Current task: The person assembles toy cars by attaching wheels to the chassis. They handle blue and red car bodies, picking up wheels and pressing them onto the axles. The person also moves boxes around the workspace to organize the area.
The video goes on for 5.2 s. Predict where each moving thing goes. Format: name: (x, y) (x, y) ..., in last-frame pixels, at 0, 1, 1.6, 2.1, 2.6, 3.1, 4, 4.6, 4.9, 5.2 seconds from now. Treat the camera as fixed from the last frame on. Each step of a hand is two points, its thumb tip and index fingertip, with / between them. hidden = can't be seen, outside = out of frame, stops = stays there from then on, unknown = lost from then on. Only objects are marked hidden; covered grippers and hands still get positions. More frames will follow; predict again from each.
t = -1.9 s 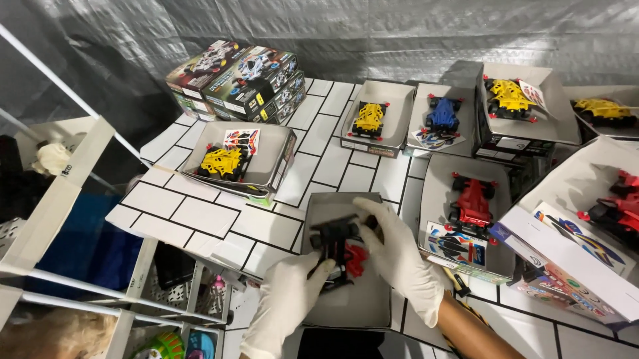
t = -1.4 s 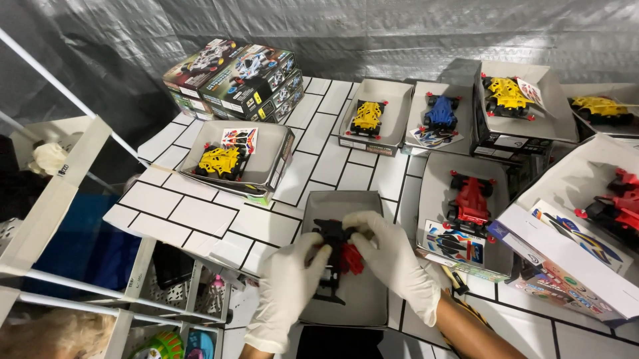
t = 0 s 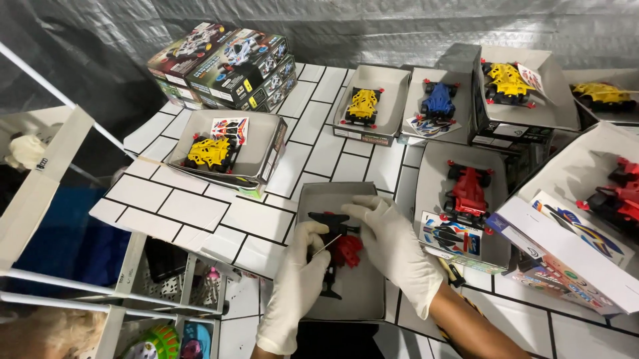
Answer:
black toy car chassis: (327, 251) (312, 244) (312, 244) (312, 244) (312, 244) (312, 244) (315, 255) (286, 279) (293, 275) (315, 265)
small silver motor: hidden (310, 268) hidden hidden hidden hidden hidden (306, 297) (312, 289) (329, 280)
thin metal axle: (330, 242) (367, 197) hidden hidden hidden hidden hidden hidden hidden hidden
left hand: (321, 254)/(327, 233) (274, 290)/(274, 256) (322, 245)/(320, 218) (324, 255)/(324, 250) (336, 266)/(334, 263) (335, 285)/(340, 277) (304, 274)/(296, 258) (292, 271)/(297, 258) (292, 255)/(300, 254) (300, 249)/(294, 227)
right hand: (367, 223)/(342, 209) (374, 202)/(376, 197) (332, 243)/(316, 235) (332, 245)/(319, 238) (336, 258)/(340, 258) (342, 264)/(342, 265) (331, 230)/(349, 233) (312, 259)/(308, 246) (358, 234)/(352, 236) (343, 246)/(337, 231)

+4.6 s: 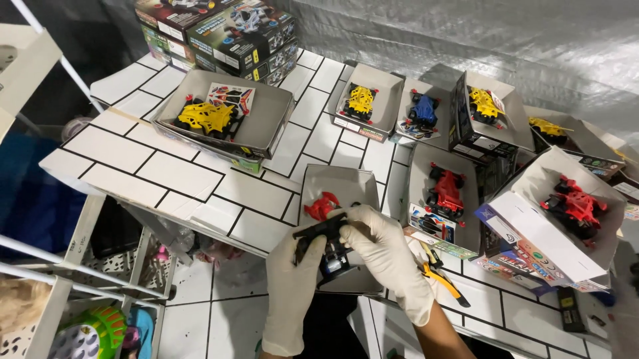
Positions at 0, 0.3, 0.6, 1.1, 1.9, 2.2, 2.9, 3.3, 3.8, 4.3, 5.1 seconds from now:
black toy car chassis: (327, 244) (333, 242) (349, 235) (347, 242) (342, 237) stops
small silver motor: (333, 265) (337, 259) (349, 252) hidden hidden hidden hidden hidden hidden hidden hidden
small black wheel: hidden hidden hidden (352, 242) (331, 251) (340, 255) (339, 259) hidden hidden hidden hidden
left hand: (320, 240)/(321, 229) (321, 226)/(324, 226) (328, 221)/(316, 201) (361, 253)/(351, 249) (337, 258)/(335, 242) (347, 265)/(345, 247) (345, 264)/(348, 261) (357, 264)/(355, 266) (342, 264)/(352, 242) (352, 261)/(356, 256) (367, 274)/(368, 266)
right hand: (342, 230)/(339, 217) (385, 211)/(380, 212) (361, 223)/(357, 209) (356, 250)/(349, 221) (381, 239)/(380, 214) (378, 244)/(370, 228) (357, 258)/(357, 251) (365, 258)/(365, 253) (394, 252)/(373, 235) (365, 262)/(366, 252) (376, 258)/(380, 254)

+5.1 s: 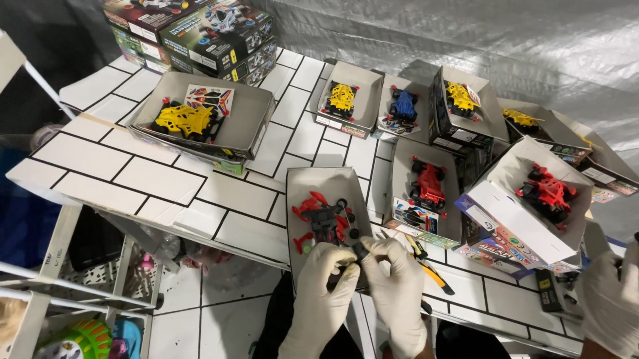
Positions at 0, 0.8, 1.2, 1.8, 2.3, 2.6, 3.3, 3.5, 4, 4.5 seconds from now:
black toy car chassis: (323, 229) (329, 234) (318, 247) (314, 244) (328, 238) (342, 241) (347, 237) (347, 241) (341, 235) (341, 235)
small silver motor: hidden (337, 258) (336, 265) (333, 249) hidden hidden hidden hidden (355, 256) (345, 244)
left hand: (352, 267)/(353, 260) (314, 250)/(311, 242) (317, 256)/(321, 263) (316, 251)/(303, 273) (333, 240)/(328, 231) (330, 248)/(332, 233) (333, 236)/(326, 247) (338, 238)/(324, 243) (360, 263)/(359, 251) (353, 253)/(355, 242)
right hand: (360, 251)/(363, 247) (348, 245)/(348, 246) (340, 242)/(336, 236) (326, 263)/(343, 233) (372, 248)/(378, 243) (384, 250)/(373, 248) (391, 265)/(376, 244) (379, 261)/(385, 247) (356, 267)/(366, 235) (408, 285)/(412, 275)

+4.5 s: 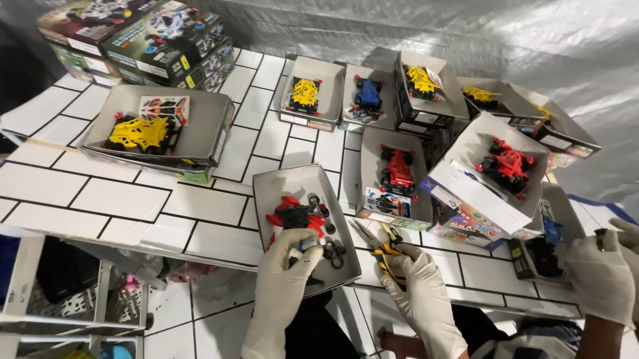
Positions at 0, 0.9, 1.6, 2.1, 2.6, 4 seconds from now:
black toy car chassis: (299, 234) (299, 234) (299, 234) (299, 234) (299, 234) (314, 238)
yellow and black pliers: (387, 252) (363, 266) (352, 271) (351, 291) (394, 258) (398, 253)
small silver motor: (309, 242) (307, 246) hidden hidden hidden (269, 205)
left hand: (317, 250)/(318, 238) (317, 252)/(320, 237) (312, 244)/(322, 256) (298, 230)/(310, 234) (296, 194)/(288, 191) (311, 239)/(303, 212)
right hand: (382, 272)/(385, 262) (364, 288)/(371, 282) (353, 291)/(362, 286) (349, 313)/(363, 317) (391, 281)/(401, 274) (315, 232)/(332, 219)

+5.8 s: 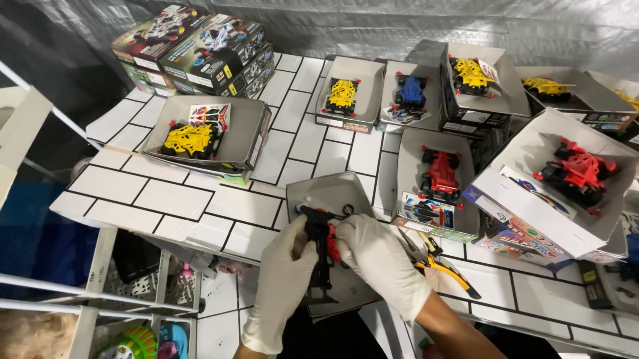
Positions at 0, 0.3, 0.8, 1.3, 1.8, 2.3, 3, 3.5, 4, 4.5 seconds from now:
black toy car chassis: (318, 253) (335, 253) (325, 259) (325, 259) (326, 260) (318, 258) (322, 257) (323, 249) (316, 227) (257, 303)
gray cardboard parts tray: (336, 244) (336, 244) (336, 244) (325, 251) (327, 253) (316, 252) (337, 249) (338, 238) (329, 217) (268, 293)
red toy car body shell: (329, 239) (329, 239) (329, 239) (329, 239) (289, 261) (261, 276) (329, 252) (340, 234) (324, 219) (240, 317)
small silver motor: (301, 207) (301, 207) (301, 207) (301, 207) (299, 210) (292, 208) (293, 204) (293, 201) (287, 168) (237, 247)
left hand: (312, 245)/(308, 217) (325, 244)/(321, 219) (310, 256)/(288, 229) (312, 256)/(287, 226) (307, 255)/(286, 226) (304, 254)/(281, 222) (295, 194)/(294, 190) (297, 175)/(296, 174) (275, 187)/(260, 162) (226, 283)/(220, 256)
right hand: (353, 238)/(345, 254) (365, 238)/(363, 222) (363, 254)/(370, 227) (357, 259)/(360, 232) (364, 229)/(369, 211) (365, 220)/(364, 207) (369, 220)/(369, 211) (372, 218)/(369, 206) (384, 189)/(382, 182) (386, 272)/(389, 254)

